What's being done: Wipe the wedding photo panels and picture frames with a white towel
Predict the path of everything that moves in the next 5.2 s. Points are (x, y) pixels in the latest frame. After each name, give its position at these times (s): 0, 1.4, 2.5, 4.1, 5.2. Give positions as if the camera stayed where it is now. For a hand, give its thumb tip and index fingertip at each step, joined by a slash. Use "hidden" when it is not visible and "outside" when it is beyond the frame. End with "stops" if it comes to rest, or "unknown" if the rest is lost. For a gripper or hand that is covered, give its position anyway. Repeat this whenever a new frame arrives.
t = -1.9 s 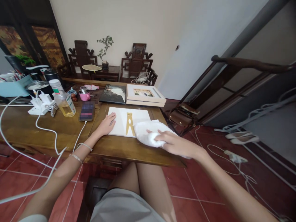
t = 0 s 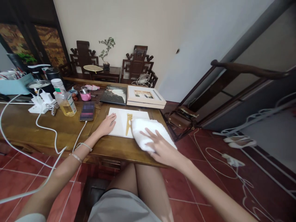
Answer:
white towel: (149, 134) (145, 115) (144, 116) hidden (133, 122)
right hand: (152, 150)/(144, 149) (142, 123)/(137, 121) (144, 121)/(138, 118) unknown

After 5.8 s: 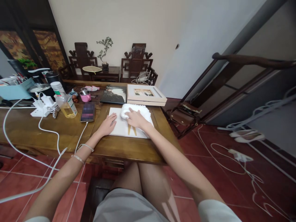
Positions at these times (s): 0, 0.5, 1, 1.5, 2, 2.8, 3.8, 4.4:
white towel: (135, 114) (133, 129) (124, 122) (133, 115) (134, 111) (147, 115) (146, 114) (153, 132)
left hand: (116, 121)/(118, 117) (116, 121)/(118, 116) (111, 114)/(114, 111) (117, 119)/(119, 116) (117, 122)/(119, 117) stops
right hand: (128, 119)/(124, 118) (131, 139)/(126, 137) (119, 134)/(114, 131) (127, 120)/(124, 119) (129, 110)/(126, 108) (146, 119)/(142, 119) (147, 116)/(141, 115) (161, 141)/(155, 144)

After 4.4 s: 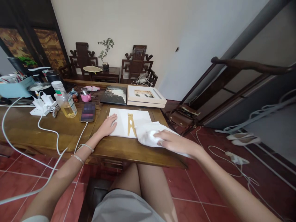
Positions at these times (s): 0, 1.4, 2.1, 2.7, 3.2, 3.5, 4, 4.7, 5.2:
white towel: (153, 133) (137, 115) (134, 114) (132, 125) (125, 126) (133, 126) (121, 109) (153, 133) (143, 112)
left hand: (117, 123)/(119, 118) (117, 123)/(119, 118) (116, 122)/(119, 118) (116, 122)/(119, 118) (112, 115)/(113, 109) (115, 118)/(119, 118) (116, 122)/(118, 118) stops
right hand: (160, 142)/(155, 145) (131, 119)/(128, 119) (126, 118)/(124, 117) (128, 132)/(126, 131) (119, 140)/(115, 137) (130, 135)/(127, 135) (116, 110)/(113, 110) (155, 141)/(151, 142) (144, 113)/(141, 114)

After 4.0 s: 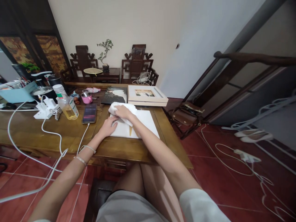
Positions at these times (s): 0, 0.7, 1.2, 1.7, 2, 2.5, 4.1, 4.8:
white towel: (122, 110) (155, 133) (145, 111) (156, 134) (148, 116) (156, 135) hidden (144, 113)
right hand: (116, 111)/(114, 111) (157, 140)/(153, 142) (146, 113)/(143, 114) (163, 140)/(159, 142) (149, 119)/(145, 120) (162, 143)/(155, 144) unknown

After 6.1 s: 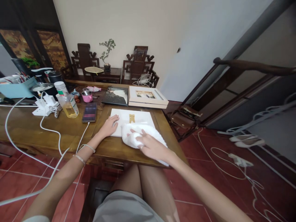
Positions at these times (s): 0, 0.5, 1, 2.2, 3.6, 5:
white towel: (140, 136) (134, 117) (136, 127) (121, 112) (147, 114) (157, 137)
right hand: (140, 146)/(136, 148) (125, 125)/(122, 123) (132, 134)/(129, 134) (118, 110)/(115, 111) (149, 115)/(145, 117) (162, 142)/(155, 141)

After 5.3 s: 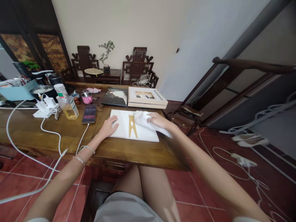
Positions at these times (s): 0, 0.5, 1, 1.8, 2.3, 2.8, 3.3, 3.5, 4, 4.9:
white towel: (148, 121) (146, 132) (140, 118) (137, 122) (134, 132) (134, 116) (135, 132) (135, 121) (125, 130) (125, 112)
left hand: (118, 124)/(120, 120) (118, 124)/(120, 120) (118, 124)/(120, 120) (119, 124)/(119, 120) (118, 125)/(119, 120) (118, 123)/(120, 119) (117, 124)/(120, 118) (117, 124)/(120, 118) (112, 115)/(115, 112) (117, 124)/(120, 120)
right hand: (149, 121)/(145, 122) (144, 139)/(142, 143) (138, 121)/(136, 124) (134, 126)/(133, 128) (129, 146)/(125, 143) (126, 121)/(123, 120) (133, 144)/(129, 144) (130, 127)/(127, 127) (123, 143)/(120, 143) (121, 110)/(119, 111)

